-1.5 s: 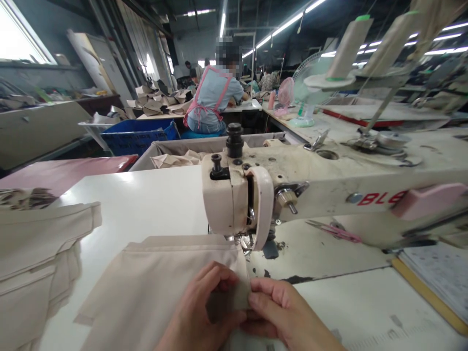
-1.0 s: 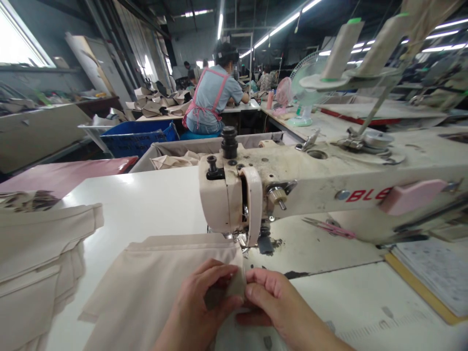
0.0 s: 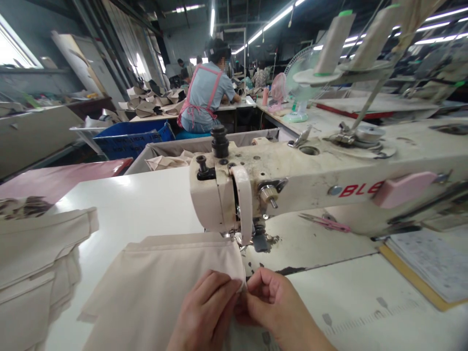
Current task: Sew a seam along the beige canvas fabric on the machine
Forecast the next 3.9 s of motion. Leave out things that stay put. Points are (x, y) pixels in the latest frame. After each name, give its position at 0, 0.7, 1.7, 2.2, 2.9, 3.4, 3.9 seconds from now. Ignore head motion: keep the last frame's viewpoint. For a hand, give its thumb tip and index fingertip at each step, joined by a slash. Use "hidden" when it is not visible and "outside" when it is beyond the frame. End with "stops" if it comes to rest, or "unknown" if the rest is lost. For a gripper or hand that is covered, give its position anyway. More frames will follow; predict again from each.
beige canvas fabric piece: (162, 289) (164, 289) (161, 272) (158, 246) (197, 287) stops
left hand: (232, 297)/(246, 289) (239, 310)/(247, 303) (218, 251)/(224, 252) unknown
right hand: (236, 298)/(246, 295) (238, 304)/(236, 312) (241, 290)/(229, 285) (245, 276)/(229, 260) (239, 271)/(234, 266) (240, 266)/(235, 273) (241, 274)/(234, 275)

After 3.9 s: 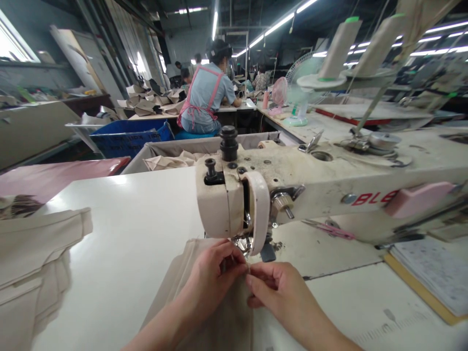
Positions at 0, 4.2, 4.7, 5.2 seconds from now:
beige canvas fabric piece: (197, 300) (190, 226) (164, 265) (174, 282)
left hand: (241, 265)/(242, 266) (217, 272)/(233, 270) (207, 272)/(215, 258) (225, 298)/(236, 289)
right hand: (243, 284)/(236, 285) (255, 279)/(237, 272) unknown

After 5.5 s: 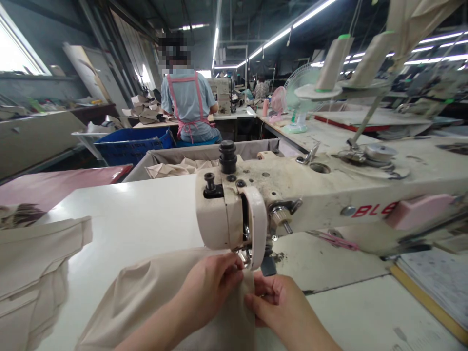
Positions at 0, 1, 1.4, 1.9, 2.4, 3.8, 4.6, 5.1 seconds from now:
beige canvas fabric piece: (168, 294) (163, 286) (162, 275) (162, 279) (163, 278) (161, 275) (162, 271) (159, 271)
left hand: (236, 271)/(240, 276) (226, 251)/(233, 254) (220, 230)/(227, 232) (231, 274)/(236, 286) (234, 278)/(244, 290) (232, 271)/(240, 281) (231, 267)/(237, 276) (230, 265)/(235, 274)
right hand: (241, 303)/(237, 294) (251, 297)/(231, 276) (251, 301)/(235, 273) (264, 306)/(238, 286) (266, 308)/(238, 288) (271, 291)/(240, 272) (274, 285)/(246, 272) (267, 278)/(240, 267)

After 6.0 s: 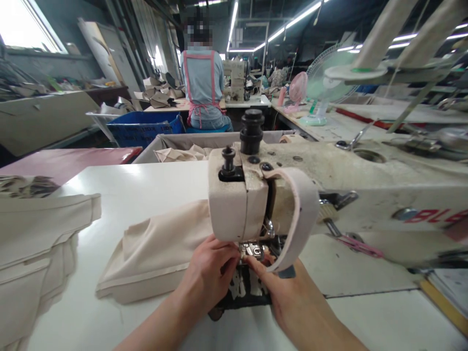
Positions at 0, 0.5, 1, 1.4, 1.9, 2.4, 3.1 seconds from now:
beige canvas fabric piece: (162, 253) (164, 251) (163, 252) (160, 250) (162, 248) (162, 245) (166, 239)
left hand: (235, 255)/(236, 271) (237, 254)/(241, 259) (233, 254)/(238, 263) (230, 246)/(236, 254) (230, 241)/(235, 248) (230, 242)/(236, 247) (227, 265)/(236, 267)
right hand: (272, 274)/(245, 258) (281, 282)/(259, 280) (278, 277)/(245, 259) (278, 281)/(248, 259) (283, 292)/(252, 270) (277, 288)/(247, 268) (280, 289)/(252, 272)

